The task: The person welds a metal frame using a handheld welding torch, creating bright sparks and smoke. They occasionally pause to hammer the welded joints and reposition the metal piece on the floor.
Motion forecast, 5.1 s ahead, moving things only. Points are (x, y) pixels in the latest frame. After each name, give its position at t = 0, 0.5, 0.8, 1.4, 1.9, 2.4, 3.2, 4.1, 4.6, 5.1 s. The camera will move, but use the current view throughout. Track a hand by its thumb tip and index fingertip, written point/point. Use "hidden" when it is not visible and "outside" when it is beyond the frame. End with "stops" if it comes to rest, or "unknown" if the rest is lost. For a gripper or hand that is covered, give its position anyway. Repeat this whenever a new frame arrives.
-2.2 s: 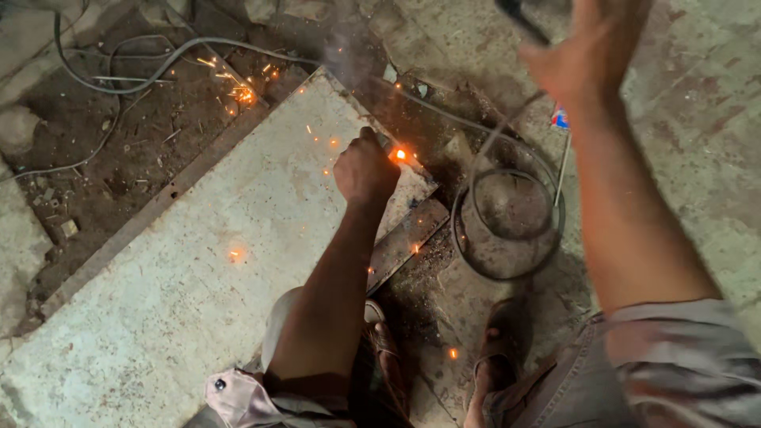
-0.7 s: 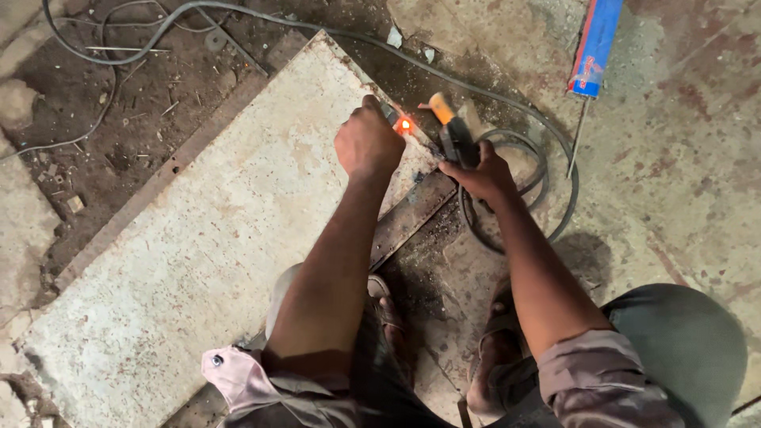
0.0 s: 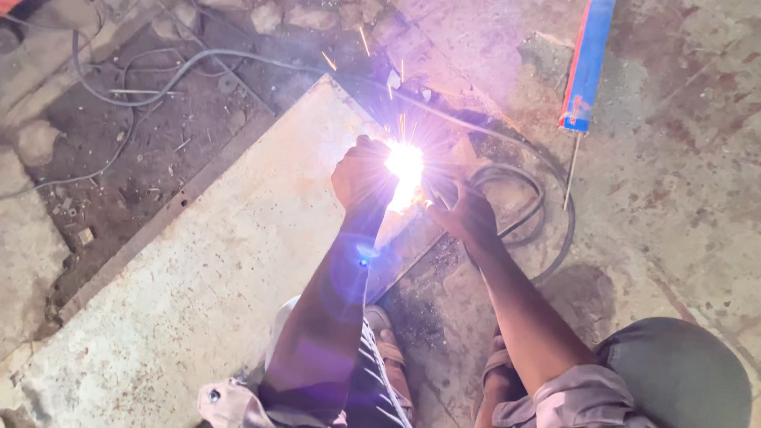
black and orange welding electrode holder with cable: (438, 188) (437, 184) (437, 185) (439, 186) (425, 181) (425, 184) (441, 179) (425, 178) (433, 161) (432, 128)
metal hammer with flat steel handle: hidden hidden hidden hidden hidden hidden (371, 154) (372, 153) (371, 155) (317, 114)
left hand: (391, 158)/(373, 157) (387, 152)/(377, 156) (383, 159)/(373, 155) (376, 159)/(379, 155) (367, 171)/(365, 161) (373, 165)/(378, 161) (369, 166)/(361, 155) (372, 163)/(364, 155) (368, 173)/(360, 158) (342, 126)/(309, 112)
right hand: (430, 209)/(453, 178) (429, 203)/(460, 176) (429, 203)/(456, 176) (427, 192)/(457, 173) (415, 206)/(449, 172) (415, 205)/(450, 171) (424, 185)/(452, 174) (417, 203)/(449, 168) (422, 191)/(454, 169) (428, 148)/(451, 143)

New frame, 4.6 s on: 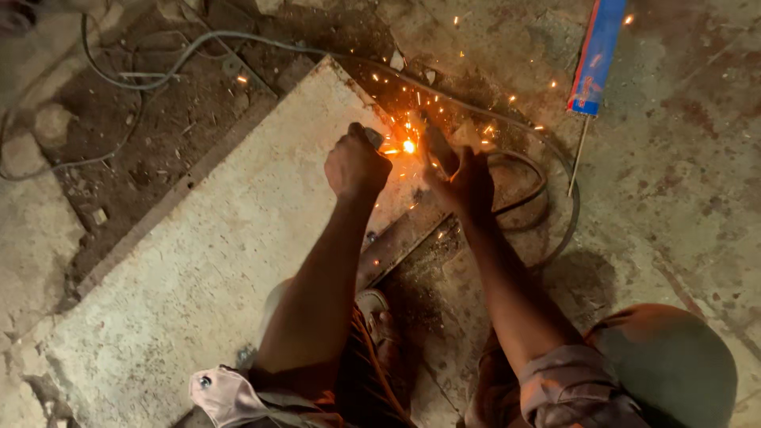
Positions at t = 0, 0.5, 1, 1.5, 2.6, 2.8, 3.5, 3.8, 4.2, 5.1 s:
black and orange welding electrode holder with cable: (438, 145) (436, 111) (396, 108) (402, 129) (407, 131) (410, 132) (399, 125) (399, 124) (402, 123) (536, 67)
metal hammer with flat steel handle: (373, 139) (319, 96) (325, 99) (328, 93) hidden hidden (345, 93) (346, 92) (348, 91) (376, 172)
left hand: (371, 157)/(363, 142) (344, 109)/(310, 95) (356, 118)/(313, 101) (336, 115)/(318, 99) (354, 105)/(337, 98) (347, 99)/(335, 99) (348, 113)/(334, 99) (347, 113)/(337, 100) (351, 109)/(342, 98) (391, 212)/(387, 190)
right hand: (425, 176)/(459, 154) (431, 132)/(455, 127) (392, 134)/(418, 113) (396, 149)/(419, 122) (401, 151)/(414, 118) (400, 148)/(425, 122) (396, 149)/(415, 116) (398, 150)/(419, 120) (400, 149)/(420, 130) (577, 61)/(526, 90)

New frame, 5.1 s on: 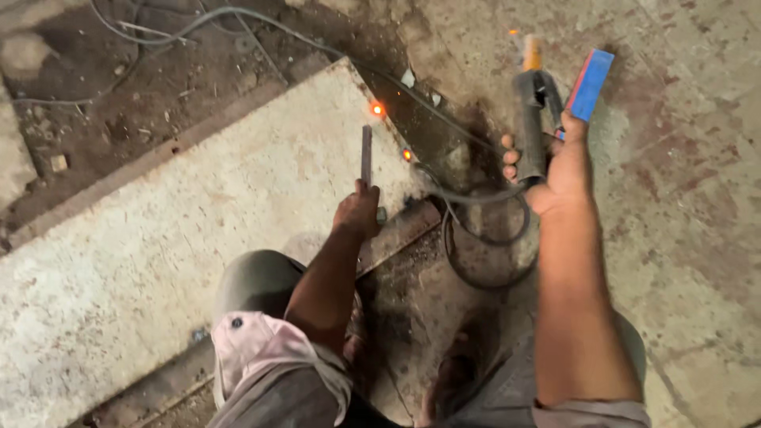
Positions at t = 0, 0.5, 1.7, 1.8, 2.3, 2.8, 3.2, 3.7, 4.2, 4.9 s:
black and orange welding electrode holder with cable: (533, 109) (654, 163) (458, 139) (448, 142) (532, 188) (516, 212) (507, 208) (495, 177) (487, 169) (493, 224)
metal hammer with flat steel handle: (366, 176) (366, 184) (361, 226) stops
long thin welding rod: (549, 170) (549, 170) (549, 170) (549, 170) (549, 170) (544, 197) (538, 200) (533, 198) (488, 139) (474, 203)
left hand: (372, 217)/(372, 196) (378, 217)/(373, 205) (469, 160)/(457, 157) (453, 160)/(442, 154) (532, 217)/(517, 214) (505, 240)/(504, 224) (502, 233)/(488, 212) (522, 213)/(510, 182) (478, 190)/(464, 179) (507, 237)/(501, 226)
right hand: (568, 111)/(520, 127) (623, 186)/(613, 164) (442, 202)/(522, 139) (451, 207)/(510, 140) (539, 198)/(539, 202) (519, 215)/(530, 214) (506, 232)/(514, 233) (490, 217)/(496, 224) (491, 166)/(482, 178) (498, 187)/(487, 192)

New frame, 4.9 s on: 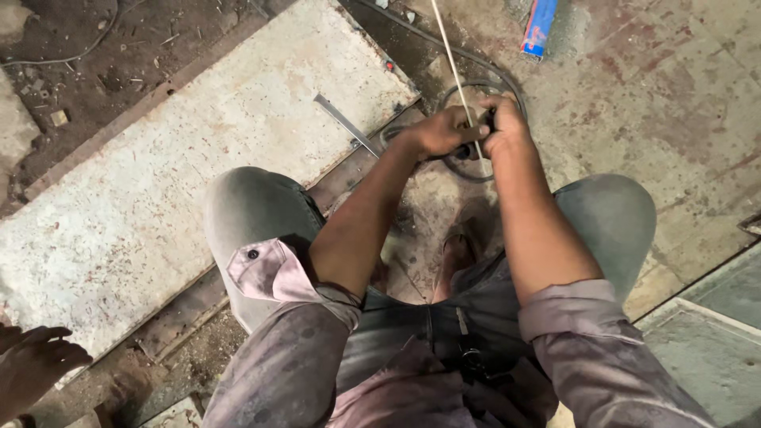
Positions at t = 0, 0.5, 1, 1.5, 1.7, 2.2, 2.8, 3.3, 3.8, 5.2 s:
black and orange welding electrode holder with cable: (478, 128) (497, 79) (484, 87) (485, 90) (479, 87) (464, 95) (472, 94) (473, 95) (474, 97) (458, 109)
long thin welding rod: (455, 74) (444, 37) (398, 58) (397, 54) (393, 51) (374, 56) (350, 56) (336, 45) (344, 47) (339, 54)
left hand: (491, 128)/(485, 123) (416, 64)/(415, 62) (379, 44)/(350, 78) (366, 41)/(345, 69) (362, 42)/(341, 69) (343, 50)/(326, 74) (325, 46)/(310, 72) (312, 23)/(297, 49) (321, 25)/(307, 45) (296, 7)/(299, 47)
right hand: (478, 90)/(469, 99) (473, 105)/(477, 101) (476, 114)/(462, 100) (471, 116)/(475, 109) (469, 120)/(469, 106) (463, 128)/(455, 113) (472, 122)/(467, 125) (474, 125)/(476, 120) (472, 135)/(483, 103) (440, 150)/(443, 136)

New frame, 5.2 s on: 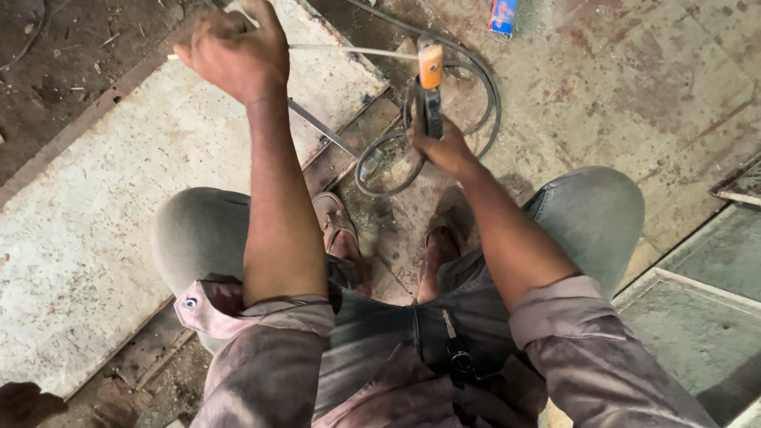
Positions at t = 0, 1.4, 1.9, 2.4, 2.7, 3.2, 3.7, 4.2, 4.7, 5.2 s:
black and orange welding electrode holder with cable: (429, 95) (524, 43) (460, 45) outside (436, 27) (432, 67) outside outside (429, 21) (415, 32)
metal hammer with flat steel handle: (327, 132) (332, 145) (333, 152) (328, 127) (311, 45) outside (269, 19) (312, 70) (336, 83) (327, 68)
long thin welding rod: (297, 46) hidden hidden hidden outside outside outside outside (343, 27) (334, 30)
left hand: outside/(253, 41) (386, 187)/(376, 171) (390, 187)/(375, 175) (370, 133)/(362, 156) (338, 66)/(317, 77) (266, 31)/(244, 28) (280, 45)/(273, 51) (324, 71)/(315, 72) (349, 76)/(336, 88) (342, 56)/(331, 72)
right hand: (415, 139)/(417, 123) (500, 88)/(570, 23) (450, 102)/(505, 38) (424, 56)/(456, 13) (418, 88)/(439, 65) (415, 113)/(434, 85) outside (412, 17)/outside (437, 43)/(450, 12) (425, 52)/(429, 10)

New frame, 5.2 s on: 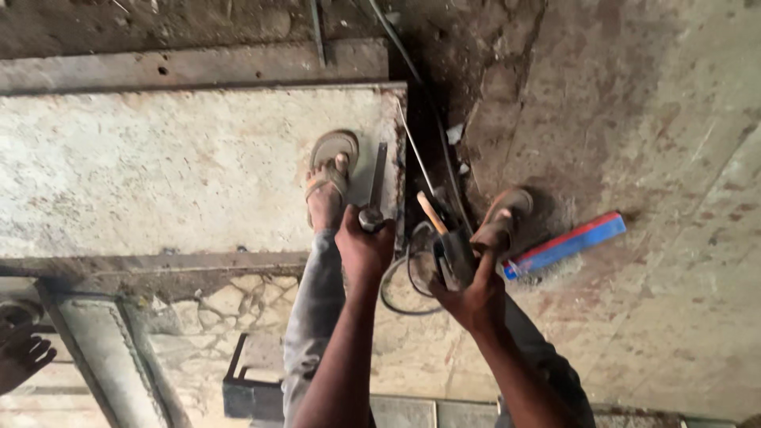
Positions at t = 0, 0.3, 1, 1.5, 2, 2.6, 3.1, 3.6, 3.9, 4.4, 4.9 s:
metal hammer with flat steel handle: (376, 190) (358, 198) (361, 179) (363, 185) (367, 186) (370, 189) (368, 192) (372, 186) stops
left hand: (385, 219)/(368, 217) (374, 215)/(362, 213) (371, 211)/(343, 180) (376, 208)/(357, 208) (379, 207)/(360, 204) (384, 209)/(368, 206) (384, 205)/(368, 206) (385, 210)/(370, 208) (389, 209)/(368, 207) (383, 207)/(364, 204) (384, 209)/(363, 202)

